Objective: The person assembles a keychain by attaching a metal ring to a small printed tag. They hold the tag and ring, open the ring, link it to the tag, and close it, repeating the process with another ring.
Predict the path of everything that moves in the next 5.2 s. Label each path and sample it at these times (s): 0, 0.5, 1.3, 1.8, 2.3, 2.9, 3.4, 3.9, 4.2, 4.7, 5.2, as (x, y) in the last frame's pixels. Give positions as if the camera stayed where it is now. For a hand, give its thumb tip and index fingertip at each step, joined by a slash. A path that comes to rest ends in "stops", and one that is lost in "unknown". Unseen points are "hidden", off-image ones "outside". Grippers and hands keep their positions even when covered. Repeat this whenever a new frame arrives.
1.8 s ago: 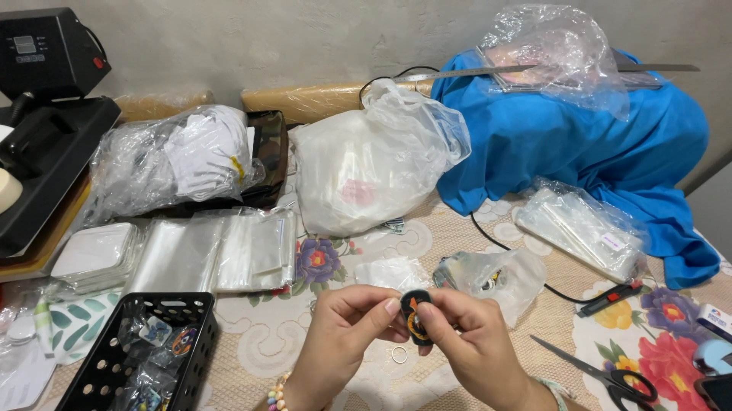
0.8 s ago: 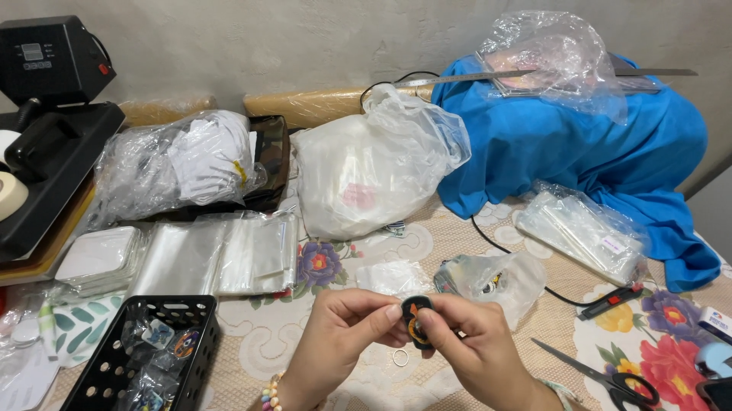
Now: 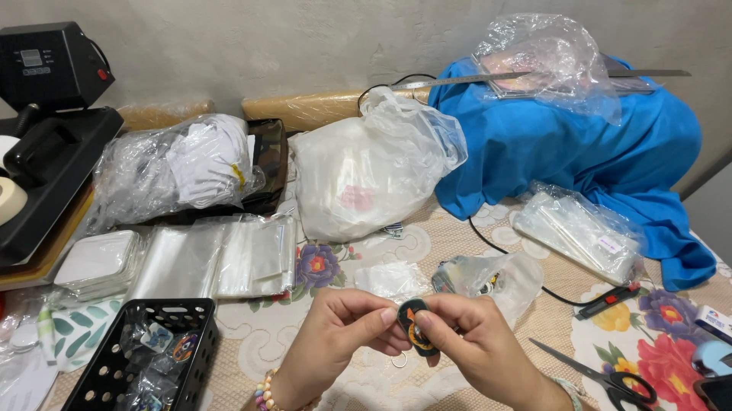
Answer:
left hand: (394, 313)/(409, 320) (396, 313)/(409, 317) (395, 310)/(409, 316) (395, 310)/(409, 315) (397, 311)/(409, 314) (396, 310)/(410, 313) (397, 311)/(410, 314) (396, 307)/(410, 310) (397, 308)/(409, 310) (396, 306)/(409, 308) (391, 300)/(401, 296)
right hand: (416, 317)/(410, 337) (415, 316)/(409, 334) (416, 315)/(410, 335) (416, 315)/(407, 331) (416, 315)/(404, 327) (417, 316)/(406, 327) (416, 316)/(404, 327) (417, 313)/(407, 324) (416, 313)/(407, 325) (416, 312)/(407, 323) (422, 307)/(410, 316)

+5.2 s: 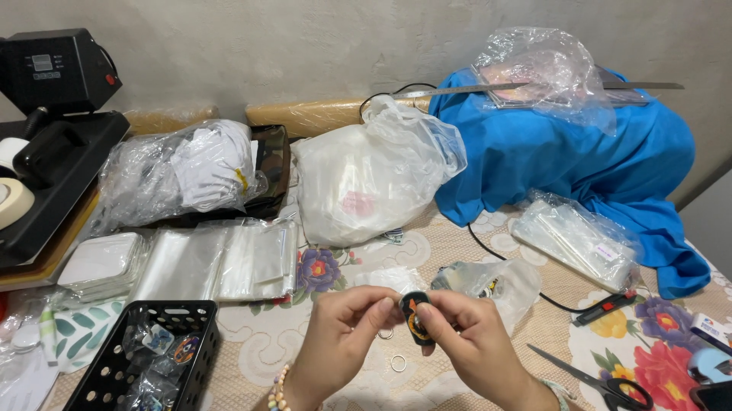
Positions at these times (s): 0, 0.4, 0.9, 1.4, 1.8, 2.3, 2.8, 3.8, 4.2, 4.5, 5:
dark oval printed keychain tag: (419, 319) (422, 327) (413, 338) (409, 366) (405, 367) (403, 373) stops
left hand: (391, 302)/(401, 299) (410, 335)/(411, 283) (413, 346)/(423, 300) (409, 352)/(433, 370) (411, 352)/(428, 378) (411, 355)/(434, 385) stops
right hand: (421, 309)/(409, 319) (425, 311)/(418, 338) (430, 326)/(433, 318) (450, 379)/(423, 345) (452, 387)/(421, 344) (458, 406)/(419, 347) (455, 371)/(422, 349) stops

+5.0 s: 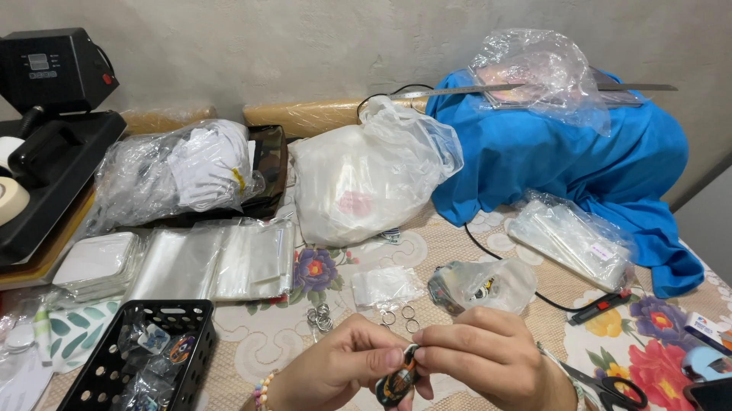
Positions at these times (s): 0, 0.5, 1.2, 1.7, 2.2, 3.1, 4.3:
dark oval printed keychain tag: (396, 378) (398, 376) (413, 346) (414, 346) (414, 351) (410, 349) (403, 357)
left hand: (404, 356)/(426, 389) (404, 356)/(427, 375) (420, 361)/(428, 315) (417, 360)/(431, 316) (420, 363)/(432, 321) (404, 347)/(428, 313) (405, 348)/(430, 336)
right hand: (446, 370)/(420, 353) (438, 370)/(424, 349) (416, 343)/(427, 343) (428, 334)/(436, 339) (420, 340)/(429, 345) (435, 339)/(432, 315) (446, 344)/(424, 336)

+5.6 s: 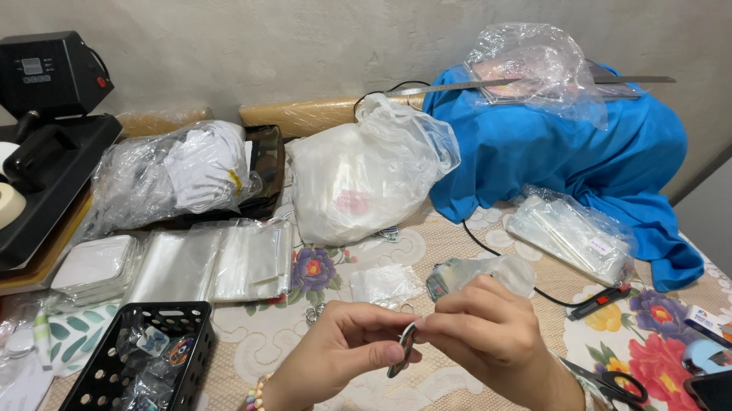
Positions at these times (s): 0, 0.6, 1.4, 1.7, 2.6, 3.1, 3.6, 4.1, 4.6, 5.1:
dark oval printed keychain tag: (401, 351) (404, 346) (390, 309) (384, 299) (423, 310) (416, 324) (413, 320) (410, 321) (417, 321) (415, 318)
left hand: (402, 354)/(421, 322) (404, 345)/(422, 314) (382, 296)/(390, 278) (371, 294)/(373, 276) (379, 315)/(384, 296) (388, 318)/(388, 305) (388, 319)/(391, 299) (389, 318)/(389, 303) (371, 301)/(367, 292) (389, 315)/(387, 301)
right hand: (425, 333)/(419, 327) (413, 333)/(422, 331) (430, 300)/(430, 290) (418, 307)/(417, 297) (429, 312)/(438, 344) (422, 326)/(445, 356) (413, 323)/(431, 349) (407, 330)/(420, 345) (419, 324)/(438, 349) (418, 320)/(454, 356)

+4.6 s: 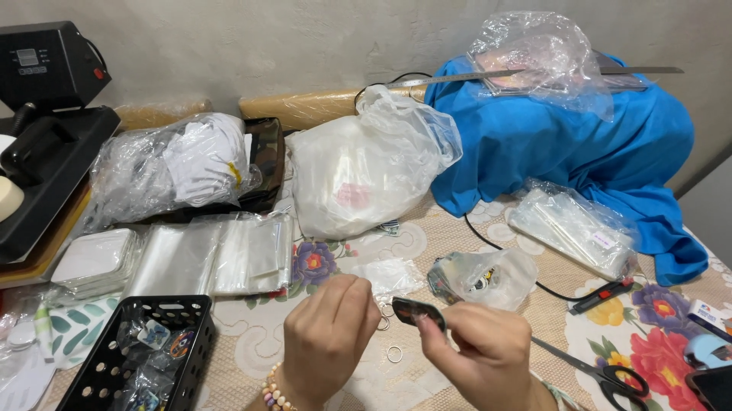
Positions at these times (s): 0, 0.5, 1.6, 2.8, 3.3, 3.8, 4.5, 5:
dark oval printed keychain tag: (419, 314) (416, 311) (424, 325) (423, 323) (423, 322) (422, 321) (421, 342) (420, 318)
left hand: (372, 294)/(368, 285) (390, 308)/(388, 294) (349, 296)/(347, 290) (383, 309)/(388, 326) (410, 340)/(403, 317) (400, 322)/(401, 303) (363, 312)/(360, 306) (383, 384)/(397, 362)
right hand: (420, 317)/(440, 342) (420, 312)/(456, 349) (427, 310)/(436, 334) (427, 310)/(429, 332) (429, 316)/(434, 337) (429, 321)/(428, 337) (426, 333)/(442, 354) (433, 309)/(426, 330)

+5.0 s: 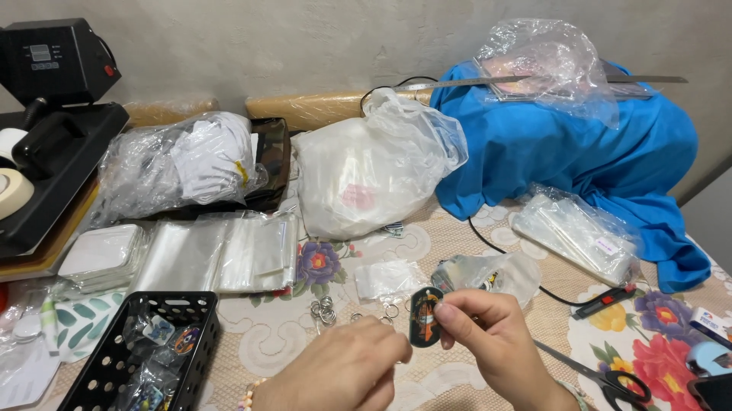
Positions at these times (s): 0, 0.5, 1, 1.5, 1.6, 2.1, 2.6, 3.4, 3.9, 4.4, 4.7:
dark oval printed keychain tag: (426, 317) (426, 328) (418, 334) (416, 336) (415, 336) (417, 335) (414, 338) (418, 328) (415, 333) (419, 343) (417, 354)
left hand: (388, 382)/(402, 361) (389, 318)/(412, 304) (408, 325)/(418, 315) (410, 324)/(411, 320) (411, 325)/(409, 321) (411, 328)/(411, 320) (412, 329)/(410, 322) (414, 323)/(408, 302) (400, 321)/(395, 309) (352, 335)/(413, 281) (379, 327)/(400, 267)
right hand: (439, 309)/(431, 330) (435, 316)/(436, 341) (426, 325)/(429, 349) (426, 330)/(429, 351) (425, 331)/(429, 351) (425, 333)/(430, 350) (424, 337)/(429, 351) (423, 326)/(426, 347) (418, 331)/(428, 351) (432, 333)/(429, 357) (428, 340)/(418, 359)

